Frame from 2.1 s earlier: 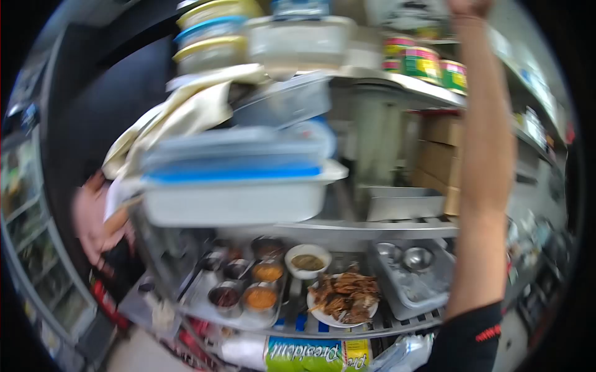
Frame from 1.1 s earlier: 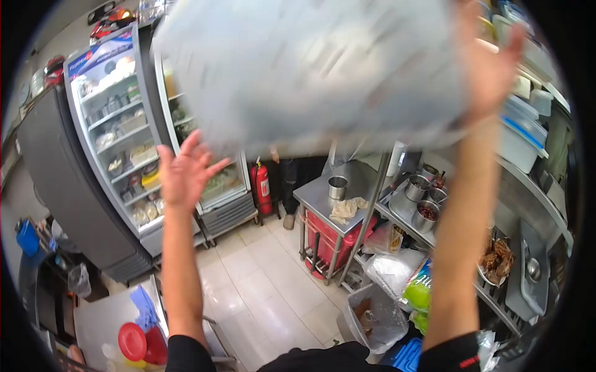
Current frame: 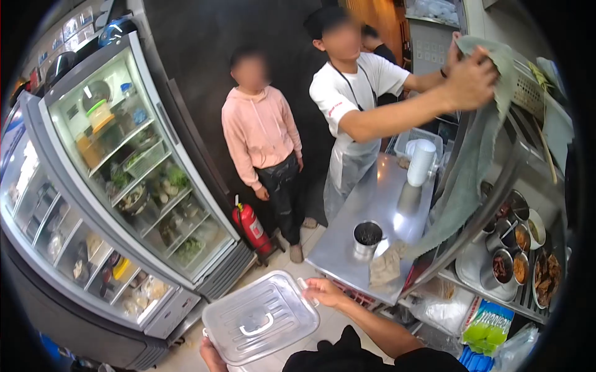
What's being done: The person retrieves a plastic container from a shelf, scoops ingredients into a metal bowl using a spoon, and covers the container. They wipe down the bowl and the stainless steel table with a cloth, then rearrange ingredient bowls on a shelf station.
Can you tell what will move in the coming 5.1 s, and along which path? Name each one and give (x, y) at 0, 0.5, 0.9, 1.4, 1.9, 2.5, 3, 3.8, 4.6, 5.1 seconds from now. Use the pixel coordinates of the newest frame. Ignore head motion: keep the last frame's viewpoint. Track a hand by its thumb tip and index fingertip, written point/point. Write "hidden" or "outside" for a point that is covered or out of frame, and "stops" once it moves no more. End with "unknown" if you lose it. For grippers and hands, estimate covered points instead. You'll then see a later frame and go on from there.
clear plastic container: (263, 325) (309, 214) (331, 196) (334, 193) (345, 190) (349, 189) (358, 189) (346, 185) (353, 164) (376, 157)
clear lid with white handle: (260, 318) (307, 204) (329, 187) (332, 183) (343, 180) (350, 179) (366, 171) (420, 182) (403, 191) (402, 179)
metal serving spoon: hidden hidden hidden hidden hidden hidden hidden (345, 194) (348, 175) (370, 167)
left hand: (206, 333)/(214, 328) (267, 222)/(271, 216) (293, 201)/(299, 198) (302, 197)/(307, 195) (316, 187)/(319, 184) (308, 174)/(318, 178) (315, 171)/(327, 179) (315, 196)/(326, 197) (331, 196)/(328, 185) (348, 185)/(345, 177)
right hand: (305, 291)/(300, 284) (349, 182)/(345, 184) (361, 169)/(366, 171) (363, 175)/(371, 175) (373, 177)/(383, 177) (373, 176)/(388, 179) (398, 176)/(408, 176) (431, 198)/(444, 206) (405, 197)/(420, 200) (398, 167)/(408, 156)

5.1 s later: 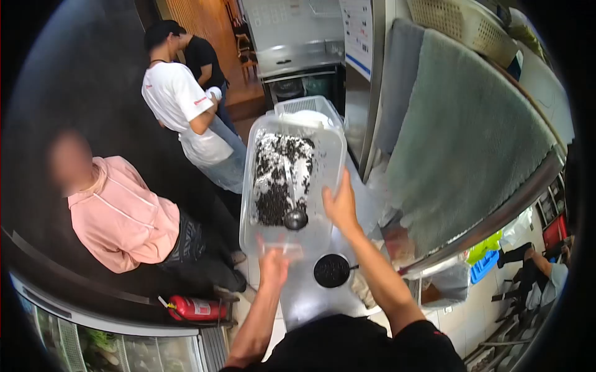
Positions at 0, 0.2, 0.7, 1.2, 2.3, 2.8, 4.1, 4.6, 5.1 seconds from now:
clear plastic container: (292, 186) (293, 179) (296, 192) (291, 187) (284, 185) (282, 187) (275, 187) (294, 182) (303, 187)
metal serving spoon: (292, 205) (292, 200) (290, 218) (293, 228) (274, 164) (276, 159) (254, 178) (274, 206) (296, 185)
left hand: (278, 243)/(261, 229) (284, 247)/(260, 230) (284, 256)/(259, 240) (282, 251)/(255, 235) (285, 250)/(266, 231) (281, 251)/(252, 235) (274, 250)/(249, 234) (275, 244)/(258, 222) (282, 247)/(257, 225)
right hand: (332, 186)/(339, 164) (313, 184)/(319, 168) (286, 200)/(291, 197) (291, 254)/(299, 241) (280, 194)/(288, 176) (301, 191)/(293, 169) (270, 188)/(268, 199) (289, 217)/(294, 220) (315, 210)/(317, 196)

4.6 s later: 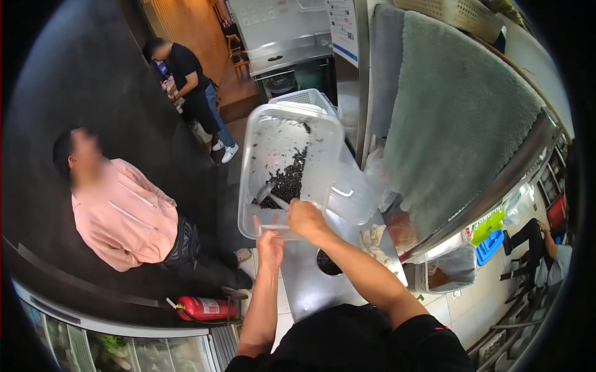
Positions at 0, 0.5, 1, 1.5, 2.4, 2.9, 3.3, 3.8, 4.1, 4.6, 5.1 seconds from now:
clear plastic container: (290, 170) (298, 175) (327, 180) (330, 181) (325, 176) (327, 178) (331, 183) (332, 195) (334, 192) (339, 192) (337, 188)
metal serving spoon: (271, 195) (291, 172) (326, 181) (331, 163) (336, 141) (337, 154) (323, 193) (332, 239) (338, 251) (318, 211) (323, 209)
left hand: (275, 232)/(257, 213) (282, 235)/(256, 216) (306, 239)/(282, 220) (310, 239)/(284, 220) (305, 236)/(279, 216) (308, 236)/(280, 214) (303, 240)/(279, 217) (308, 250)/(291, 230) (308, 247)/(296, 226) (310, 249)/(296, 226) (309, 244)/(293, 222)
right hand: (286, 205)/(292, 207) (312, 195)/(312, 182) (344, 217)/(342, 197) (358, 184)/(350, 166) (365, 175)/(356, 152) (351, 183)/(348, 171) (334, 219)/(332, 210) (345, 266)/(344, 255) (352, 278)/(349, 267) (333, 238)/(329, 227) (334, 231)/(332, 220)

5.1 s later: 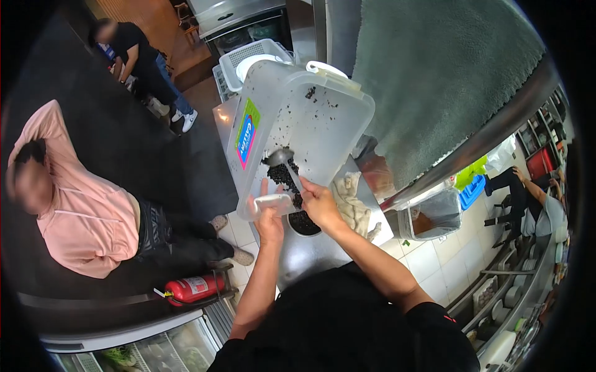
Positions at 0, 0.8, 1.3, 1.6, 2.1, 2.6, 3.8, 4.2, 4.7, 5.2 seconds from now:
clear plastic container: (298, 138) (300, 146) (299, 142) (301, 141) (304, 141) (266, 135) (285, 135) (274, 132) (288, 136) (275, 134)
metal serving spoon: (286, 164) (305, 201) (314, 215) (297, 181) (268, 165) (284, 99) (294, 97) (274, 112) (266, 94) (285, 109)
left hand: (275, 207)/(254, 184) (277, 212)/(265, 192) (277, 207)/(262, 187) (278, 208)/(260, 189) (272, 207)/(248, 184) (269, 204)/(250, 183) (272, 204)/(240, 183) (267, 201)/(237, 184) (271, 207)/(243, 187) (269, 203)/(238, 187)
right hand: (302, 187)/(298, 175) (324, 228)/(320, 215) (335, 245)/(329, 229) (325, 212)/(319, 196) (293, 185)/(286, 168) (290, 146)/(280, 157) (302, 134)/(303, 136) (296, 149)/(293, 150) (297, 103)/(298, 106) (310, 137)/(302, 137)

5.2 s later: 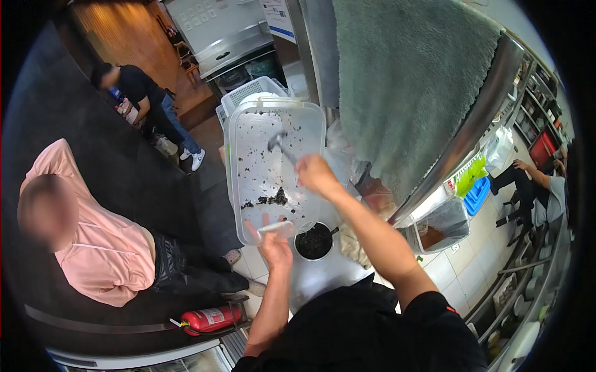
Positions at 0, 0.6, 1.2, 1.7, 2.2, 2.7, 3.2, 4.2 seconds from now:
clear plastic container: (276, 170) (282, 163) (279, 165) (281, 167) (284, 164) (283, 162) (289, 165) (292, 172)
metal serving spoon: (281, 147) (276, 186) (266, 177) (276, 194) (274, 182) (276, 186) (286, 201) (288, 207)
right hand: (306, 170)/(300, 171) (290, 198)/(290, 201) (285, 201)/(283, 208) (287, 208)/(287, 213) (291, 206)/(291, 211) (291, 208)/(286, 216) (293, 211)/(293, 218) (307, 227)/(310, 229)

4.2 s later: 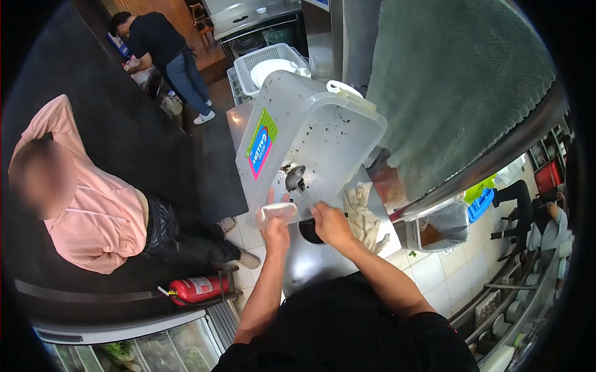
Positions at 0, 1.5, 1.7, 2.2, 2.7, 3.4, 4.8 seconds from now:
clear plastic container: (307, 147) (299, 147) (303, 148) (309, 146) (291, 140) (316, 142) (261, 150)
clear lid with white handle: (358, 158) (358, 158) (358, 158) (358, 158) (358, 158) hidden (333, 149)
metal serving spoon: (299, 184) (324, 196) (334, 127) (315, 170) (307, 151) (302, 174) (275, 185)
left hand: (280, 216)/(256, 195) (277, 210)/(253, 192) (279, 213)/(254, 194) (281, 208)/(257, 188) (280, 208)/(258, 190) (287, 212)/(264, 189) (245, 190)/(251, 186)
right hand: (316, 209)/(319, 211) (352, 227)/(357, 232) (357, 164)/(363, 170) (340, 203)/(339, 209) (323, 183)/(320, 199) (313, 199)/(310, 211) (333, 170)/(336, 159)

